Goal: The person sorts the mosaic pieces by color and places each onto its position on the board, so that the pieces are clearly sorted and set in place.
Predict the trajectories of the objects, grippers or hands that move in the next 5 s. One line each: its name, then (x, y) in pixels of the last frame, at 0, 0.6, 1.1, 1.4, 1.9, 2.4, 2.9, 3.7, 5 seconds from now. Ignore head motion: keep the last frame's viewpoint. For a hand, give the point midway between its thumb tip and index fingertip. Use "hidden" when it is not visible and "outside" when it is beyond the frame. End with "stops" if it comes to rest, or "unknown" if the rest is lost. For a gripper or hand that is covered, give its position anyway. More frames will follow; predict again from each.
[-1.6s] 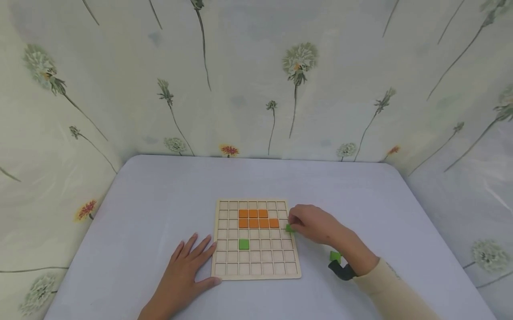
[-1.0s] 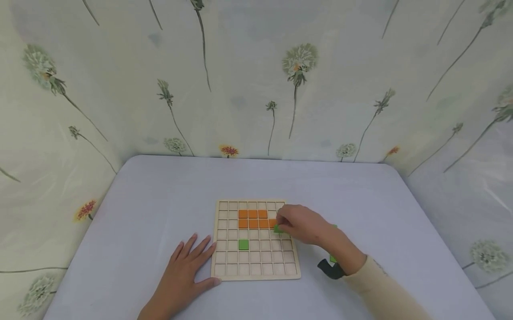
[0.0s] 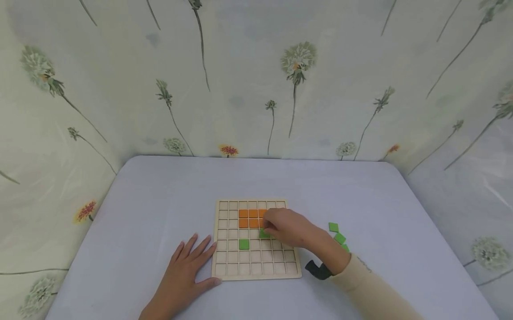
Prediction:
green square mosaic tile: (264, 235) (257, 239) (256, 241) stops
right hand: (274, 228) (268, 234) (266, 236) (266, 237) (266, 238) (266, 236) (273, 233) (302, 226) (337, 224)

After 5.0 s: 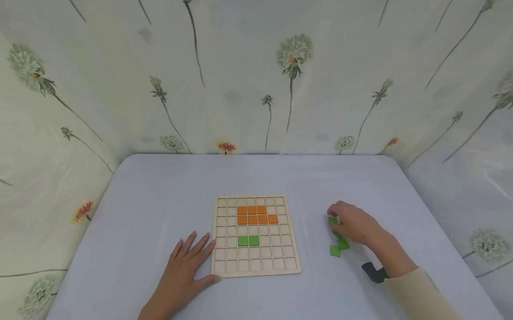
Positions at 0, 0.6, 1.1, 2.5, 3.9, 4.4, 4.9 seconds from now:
green square mosaic tile: (333, 221) (333, 221) (333, 221) (332, 223) (318, 225) (311, 227) (306, 228)
right hand: (336, 219) (339, 220) (340, 221) (340, 219) (326, 222) (321, 223) (316, 224)

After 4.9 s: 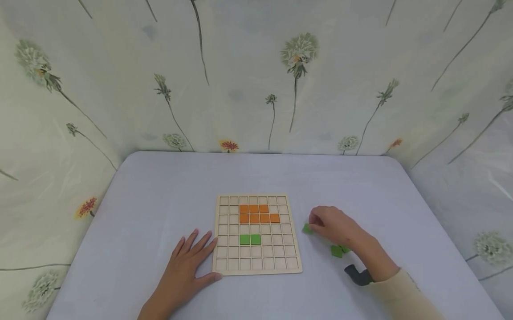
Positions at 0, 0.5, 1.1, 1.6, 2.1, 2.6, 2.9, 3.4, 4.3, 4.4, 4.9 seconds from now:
green square mosaic tile: (308, 228) (303, 230) (299, 232) (295, 234) (293, 237) (287, 239) (285, 240) (280, 241) (269, 240) stops
right hand: (318, 225) (314, 225) (310, 228) (305, 231) (303, 233) (298, 235) (296, 236) (291, 237) (279, 234) stops

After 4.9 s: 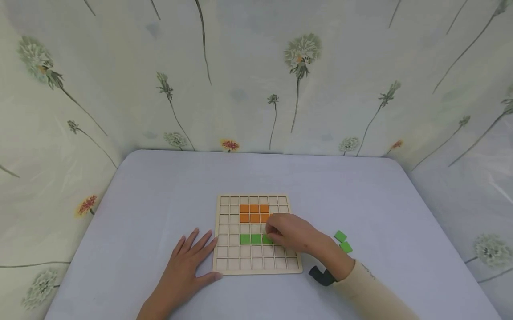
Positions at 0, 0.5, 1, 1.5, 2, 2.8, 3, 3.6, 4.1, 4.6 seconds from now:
right hand: (277, 233) (278, 232) (283, 231) (295, 231) (308, 231) (326, 232) (330, 233) (341, 234) (347, 236) (348, 236)

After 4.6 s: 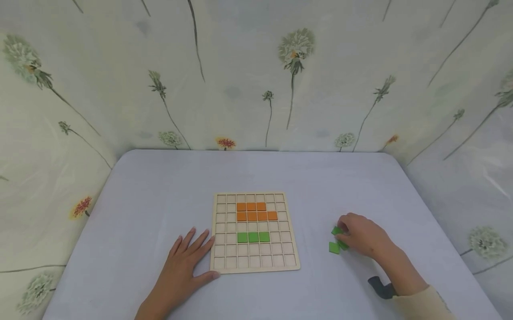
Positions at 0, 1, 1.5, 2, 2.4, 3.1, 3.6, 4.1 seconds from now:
green square mosaic tile: (337, 231) (335, 230) (330, 229) (320, 230) (314, 231) (295, 234) (280, 237) (264, 241)
right hand: (345, 232) (346, 231) (340, 228) (330, 229) (323, 229) (305, 234) (290, 238) (276, 240)

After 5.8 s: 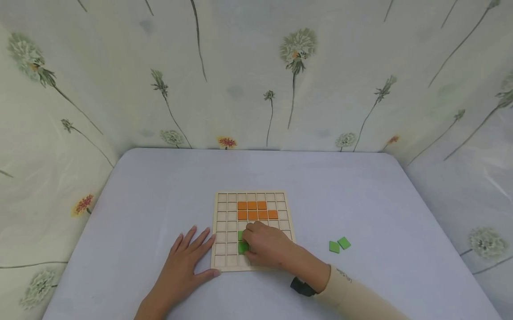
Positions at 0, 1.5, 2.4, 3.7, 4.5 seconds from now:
right hand: (258, 245) (268, 242) (300, 239) (336, 239) (342, 244)

